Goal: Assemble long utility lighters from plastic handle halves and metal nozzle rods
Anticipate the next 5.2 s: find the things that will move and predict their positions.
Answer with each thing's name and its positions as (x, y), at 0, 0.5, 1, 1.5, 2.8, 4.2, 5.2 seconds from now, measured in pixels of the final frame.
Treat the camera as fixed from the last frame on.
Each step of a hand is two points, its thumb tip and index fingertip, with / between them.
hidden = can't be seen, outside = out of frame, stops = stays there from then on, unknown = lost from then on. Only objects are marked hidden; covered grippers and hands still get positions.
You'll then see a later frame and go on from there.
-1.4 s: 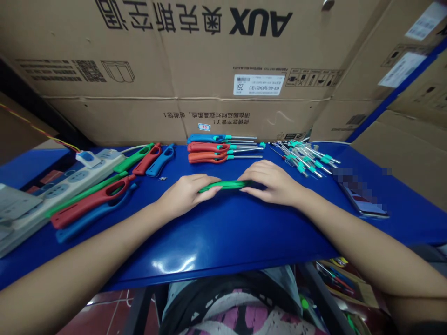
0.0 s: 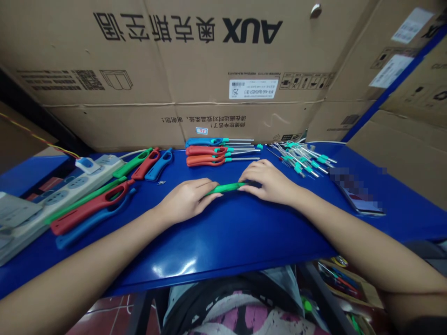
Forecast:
metal nozzle rod with teal collar: hidden (259, 173) (257, 181) (256, 186) (257, 187) (261, 185) (270, 185)
right hand: (240, 191)/(240, 186) (252, 178)/(254, 176) (245, 188)/(242, 183) (244, 188)/(243, 185) (245, 192)/(242, 189) (240, 193)/(242, 194) (279, 161)/(281, 156)

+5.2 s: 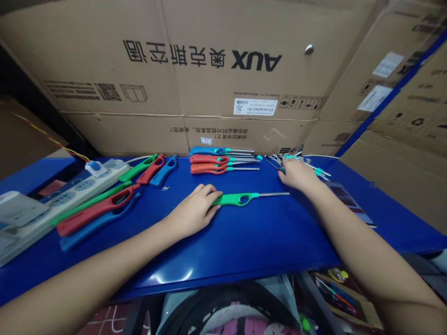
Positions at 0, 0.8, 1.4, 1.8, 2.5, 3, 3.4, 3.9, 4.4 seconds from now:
green lighter handle: (230, 199) (227, 203) (223, 205) (222, 205) (232, 199) stops
small red-handled screwdriver: (281, 167) (195, 172) (190, 182) (196, 173) (221, 158) (221, 159) (221, 160) (215, 162) (211, 164)
left hand: (219, 205)/(224, 195) (223, 211)/(228, 202) (225, 214)/(230, 203) (225, 214)/(229, 205) (217, 186)/(213, 173) (215, 182)/(212, 181) (216, 183)/(213, 184) (219, 191)/(217, 192) (218, 192)/(217, 192)
right hand: (278, 172)/(280, 168) (198, 171)/(199, 172) (191, 182)/(191, 181) (196, 170)/(199, 173) (226, 145)/(223, 151) (227, 146)/(224, 151) (227, 147)/(225, 152) (211, 159)/(207, 158) (211, 165)/(195, 152)

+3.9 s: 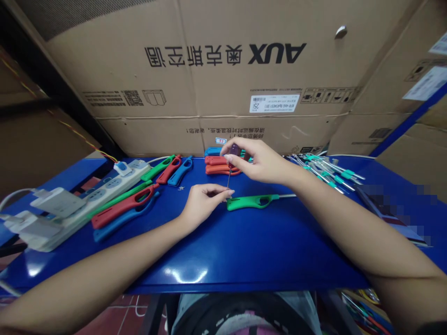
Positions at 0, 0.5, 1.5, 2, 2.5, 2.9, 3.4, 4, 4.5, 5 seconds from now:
small red-handled screwdriver: (231, 163) (227, 165) (234, 162) (231, 165) (231, 173) (230, 173) (230, 175) (230, 175) (230, 176) (231, 178)
left hand: (234, 192)/(232, 193) (234, 193)/(232, 194) (236, 195)/(234, 187) (233, 192)/(233, 192) (238, 211)/(240, 197) (236, 208)/(240, 197) (236, 209)/(238, 201) (236, 209)/(235, 203) stops
right hand: (227, 160)/(223, 158) (226, 166)/(211, 152) (232, 160)/(223, 148) (227, 166)/(222, 156) (228, 176)/(225, 171) (227, 176)/(225, 172) (228, 178)/(225, 173) (226, 176)/(223, 173) (220, 184)/(229, 172) (221, 181)/(228, 176)

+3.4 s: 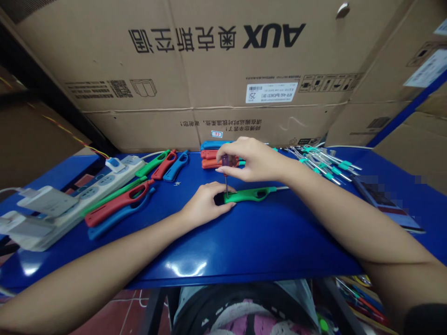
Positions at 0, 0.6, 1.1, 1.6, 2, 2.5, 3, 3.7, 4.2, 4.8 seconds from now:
small red-handled screwdriver: (226, 168) (226, 169) (226, 170) (228, 172) (228, 174) stops
right hand: (223, 171)/(220, 167) (222, 170)/(219, 167) (216, 179)/(225, 166) (216, 175)/(224, 169) (217, 174)/(215, 168) (216, 177)/(226, 170) (213, 169)/(231, 172) (226, 169)/(233, 174) (220, 172)/(221, 174) (222, 173)/(237, 175)

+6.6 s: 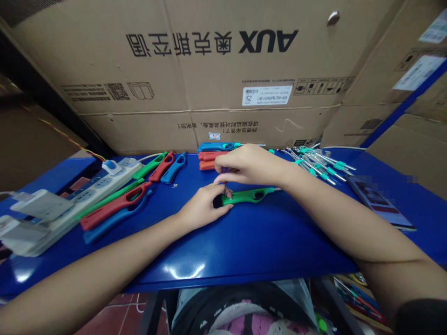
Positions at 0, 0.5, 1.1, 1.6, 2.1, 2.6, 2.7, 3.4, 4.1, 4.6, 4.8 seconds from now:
right hand: (216, 179)/(224, 177) (225, 179)/(216, 180) (220, 177)/(230, 178) (214, 181)/(220, 182) (212, 183)/(224, 178) (215, 179)/(215, 180) (227, 176)/(216, 177) (207, 178)/(226, 174) (219, 179)/(222, 180) unknown

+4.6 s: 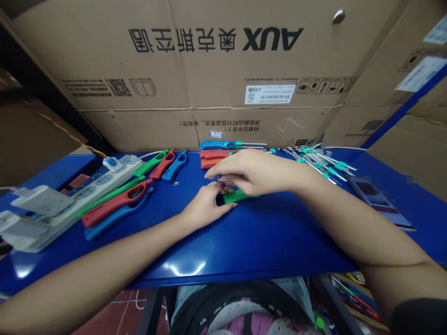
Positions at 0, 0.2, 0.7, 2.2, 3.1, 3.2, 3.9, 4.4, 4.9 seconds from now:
green lighter handle: (240, 195) (241, 194) (241, 196) (221, 173) stops
small red-handled screwdriver: (226, 179) (225, 180) (225, 181) (289, 154) (279, 163) stops
red lighter handle: (116, 204) (116, 204) (116, 204) (116, 204) (116, 204) (116, 204) (113, 202) (111, 201) (235, 199)
left hand: (234, 203)/(231, 193) (235, 203)/(231, 191) (234, 202)/(231, 193) (212, 177)/(210, 168) (212, 177)/(209, 164) (212, 176)/(208, 165) (173, 180)/(167, 169) (146, 195)/(140, 183) (240, 207)/(243, 190)

